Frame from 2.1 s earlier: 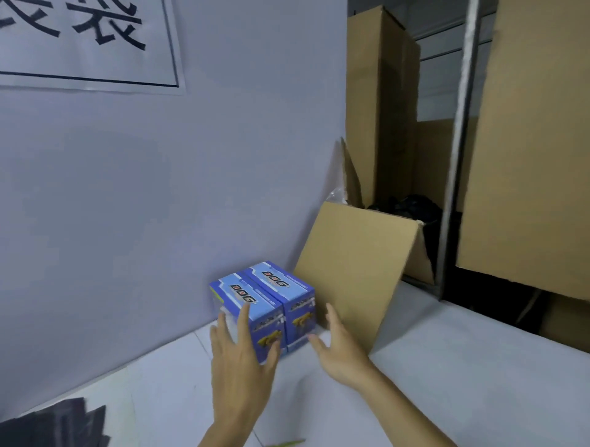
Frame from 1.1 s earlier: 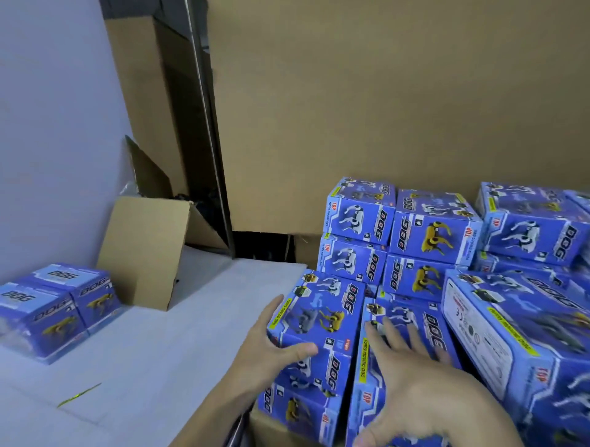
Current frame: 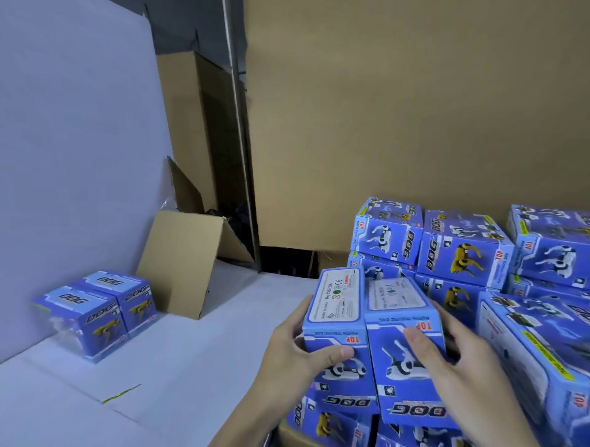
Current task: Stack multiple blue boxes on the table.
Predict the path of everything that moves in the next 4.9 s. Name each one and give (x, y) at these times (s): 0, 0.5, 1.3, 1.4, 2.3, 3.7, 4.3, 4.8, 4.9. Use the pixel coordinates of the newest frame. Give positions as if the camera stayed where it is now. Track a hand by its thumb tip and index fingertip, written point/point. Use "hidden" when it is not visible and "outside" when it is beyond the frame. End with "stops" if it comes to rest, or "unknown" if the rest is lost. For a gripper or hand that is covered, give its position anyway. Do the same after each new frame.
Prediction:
blue DOG toy box: (337, 341) (111, 329) outside outside (2, 366) (2, 360) stops
blue DOG toy box: (406, 348) (162, 320) (32, 344) (28, 352) (51, 328) stops
blue DOG toy box: (327, 427) hidden hidden hidden hidden (306, 361) (220, 332) outside outside
blue DOG toy box: (419, 437) hidden hidden hidden hidden (412, 411) (278, 328) outside outside
left hand: (354, 351)/(332, 294) (105, 337)/(60, 288) (0, 378)/outside outside (23, 349)/outside (293, 374)/(292, 359) (213, 351)/(207, 353) outside outside
right hand: (402, 322)/(409, 290) (168, 310)/(175, 282) (44, 337)/(47, 309) (43, 343)/(41, 317) (71, 330)/(68, 300) (383, 416)/(395, 354) (281, 337)/(291, 304) outside outside

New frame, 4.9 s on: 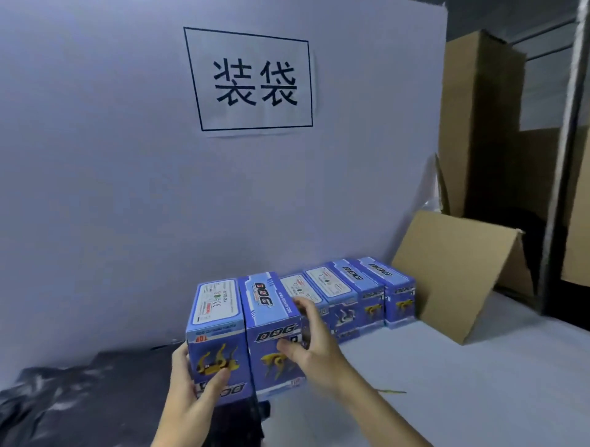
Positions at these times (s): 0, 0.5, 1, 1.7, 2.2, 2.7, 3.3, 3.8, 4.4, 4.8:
blue DOG toy box: (218, 343) (243, 331) hidden hidden hidden (246, 332) stops
blue DOG toy box: (273, 332) (278, 323) (283, 324) stops
blue DOG toy box: outside outside outside outside outside outside (414, 340) (412, 334) (418, 335) (418, 335)
blue DOG toy box: hidden hidden hidden hidden hidden outside (456, 335) (452, 327) (457, 327) (457, 327)
left hand: (226, 371)/(212, 338) (254, 358)/(236, 335) (376, 362)/(382, 337) outside outside outside (443, 377)/(418, 367) (446, 369)/(404, 337) outside outside
right hand: (277, 340)/(285, 304) (285, 329)/(298, 291) (484, 350)/(463, 333) unknown

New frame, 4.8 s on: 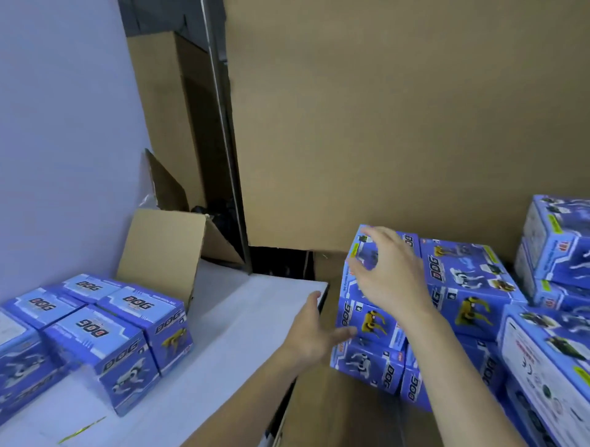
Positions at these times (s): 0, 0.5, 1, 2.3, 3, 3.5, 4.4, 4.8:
blue DOG toy box: (371, 323) (362, 318) (218, 281) outside outside outside outside outside
blue DOG toy box: (383, 267) (378, 262) (256, 246) (35, 413) (38, 393) (41, 392) (47, 391) (47, 391)
blue DOG toy box: (475, 359) (475, 359) (475, 359) (475, 359) (475, 359) (475, 359) (344, 299) outside
blue DOG toy box: (468, 288) (468, 288) (468, 288) (468, 288) (468, 288) (468, 288) (371, 263) (63, 319)
left hand: (357, 326)/(323, 290) (352, 318)/(350, 298) (215, 288)/(199, 244) outside outside/(8, 418) (333, 335)/(315, 290) (326, 293)/(334, 270) outside/(41, 316)
right hand: (349, 254)/(361, 225) (363, 273)/(364, 237) (267, 257)/(267, 239) (54, 424)/(68, 364) (94, 398)/(62, 349) (368, 251)/(374, 225) (354, 260)/(366, 231) (99, 306)/(115, 263)

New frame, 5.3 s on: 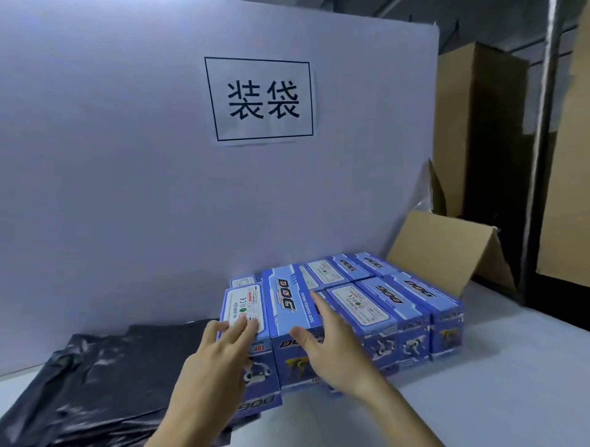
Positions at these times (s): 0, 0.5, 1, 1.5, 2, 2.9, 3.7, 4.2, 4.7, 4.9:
blue DOG toy box: (249, 346) (253, 364) (259, 359) (243, 335) stops
blue DOG toy box: (293, 324) (293, 353) (294, 349) (299, 339) (299, 339) (299, 339) (299, 339) hidden hidden hidden
blue DOG toy box: outside outside outside outside outside outside (481, 265) (357, 239) (351, 247) (352, 248)
blue DOG toy box: outside outside outside outside outside outside (557, 271) (391, 235) (381, 246) (383, 247)
left hand: (236, 415)/(253, 347) outside/(258, 381) (285, 413)/(272, 354) (395, 356)/(394, 324) outside outside (482, 302)/(462, 245) (369, 251)/(351, 230) (367, 257)/(345, 246) (360, 252)/(335, 236)
right hand: (290, 323)/(309, 285) (291, 354)/(298, 327) (298, 358)/(294, 327) (472, 329)/(458, 303) outside outside (579, 279)/(582, 246) (399, 226)/(395, 226) (396, 235)/(396, 230) (419, 237)/(414, 227)

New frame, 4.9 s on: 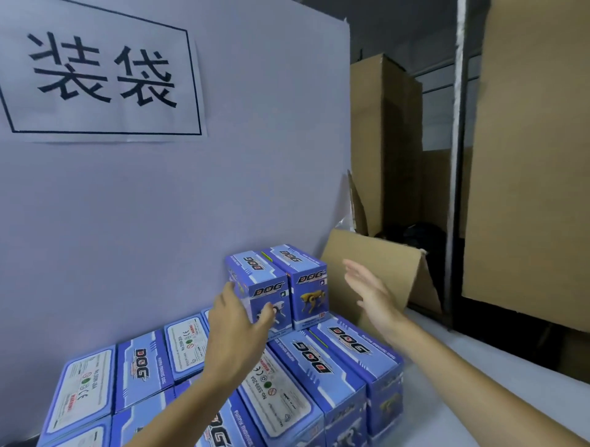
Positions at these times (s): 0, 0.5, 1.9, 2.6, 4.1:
left hand: (268, 302)/(234, 279) outside unknown
right hand: (345, 272)/(338, 257) outside unknown

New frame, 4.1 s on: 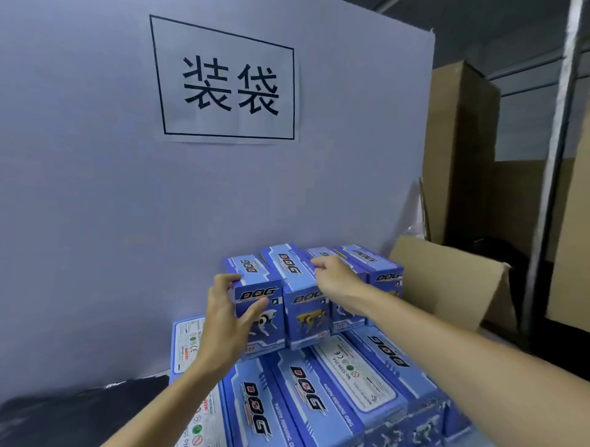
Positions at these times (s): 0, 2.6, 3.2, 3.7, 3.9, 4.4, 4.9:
blue DOG toy box: (255, 302) hidden hidden hidden hidden (263, 289) (263, 289)

